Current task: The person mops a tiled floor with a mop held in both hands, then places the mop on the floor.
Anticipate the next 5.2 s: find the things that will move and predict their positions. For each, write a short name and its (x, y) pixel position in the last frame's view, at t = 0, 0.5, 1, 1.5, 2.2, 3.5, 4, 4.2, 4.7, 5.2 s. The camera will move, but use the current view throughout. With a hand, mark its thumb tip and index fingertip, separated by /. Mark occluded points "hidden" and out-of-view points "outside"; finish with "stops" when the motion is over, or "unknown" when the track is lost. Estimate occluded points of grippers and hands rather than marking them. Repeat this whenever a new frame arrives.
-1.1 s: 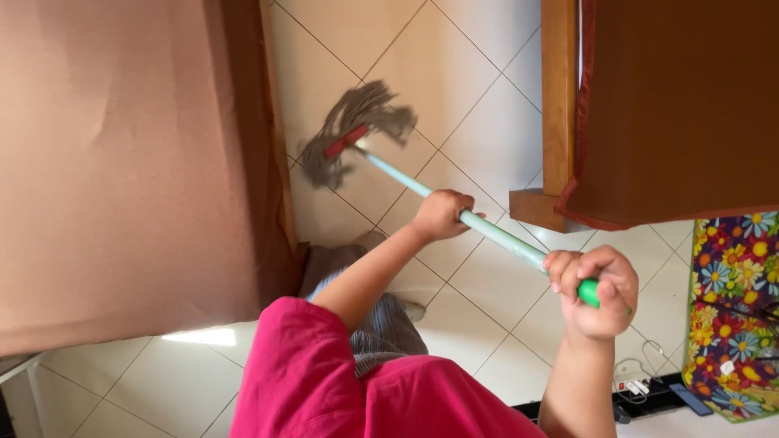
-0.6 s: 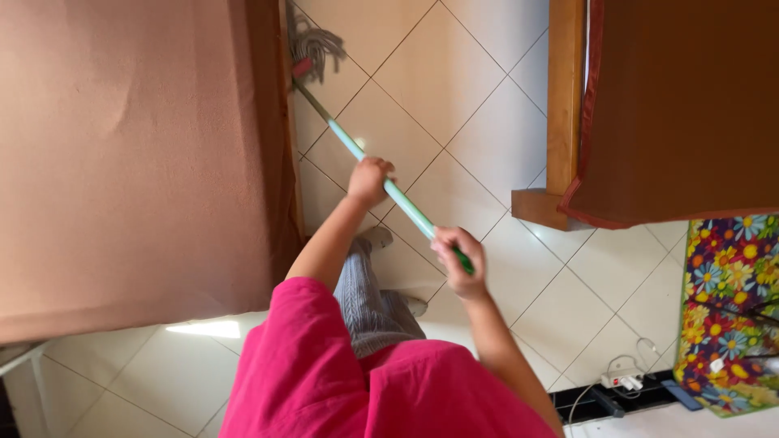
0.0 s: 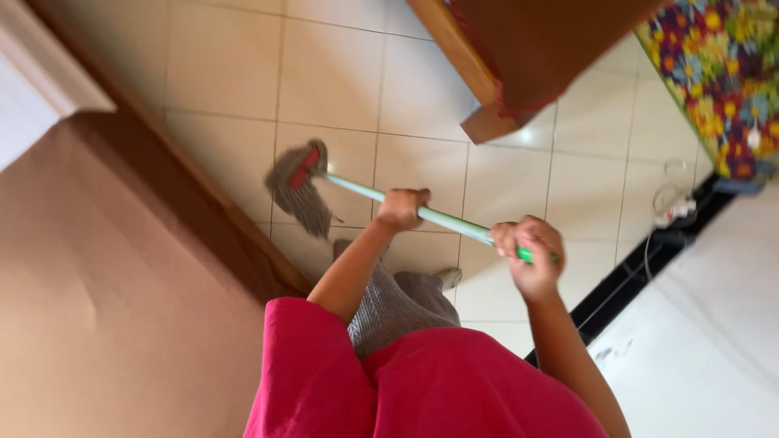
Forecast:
string mop with green handle: (368, 192) (493, 242) (482, 243) (507, 328) (527, 396) (584, 405) outside outside outside outside
left hand: (423, 212)/(424, 205) (503, 302)/(520, 297) (467, 297)/(475, 288) (493, 366)/(498, 368) (499, 418)/(498, 411) (550, 419)/(541, 410) outside outside outside outside
right hand: (530, 234)/(523, 249) (611, 360)/(587, 374) (570, 396)/(551, 403) outside outside outside outside outside outside outside

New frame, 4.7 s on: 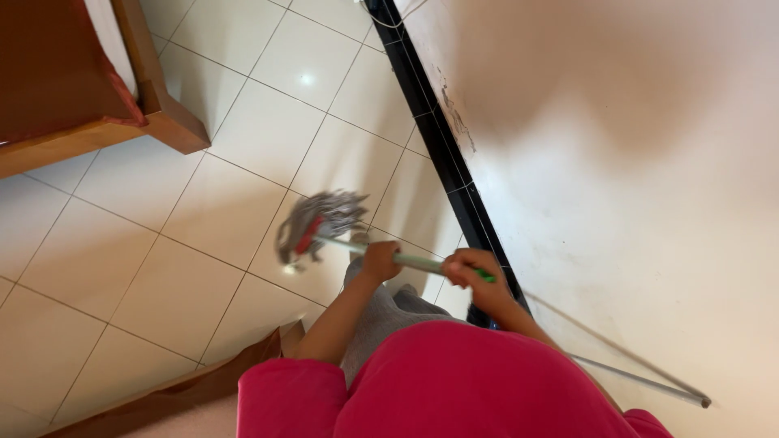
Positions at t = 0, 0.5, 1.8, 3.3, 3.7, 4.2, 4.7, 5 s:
string mop with green handle: (353, 246) (410, 231) (328, 219) (365, 224) (335, 292) (511, 377) outside outside
left hand: (402, 259)/(398, 255) (457, 249)/(458, 243) (387, 248)/(387, 243) (385, 246)/(384, 247) (346, 291)/(340, 290) (511, 398)/(509, 385) (526, 343)/(532, 329) (490, 297)/(490, 286)
right hand: (452, 266)/(452, 279) (494, 254)/(495, 279) (351, 268)/(354, 283) (294, 301)/(312, 302) (358, 294)/(358, 310) (625, 424)/(595, 409) outside outside

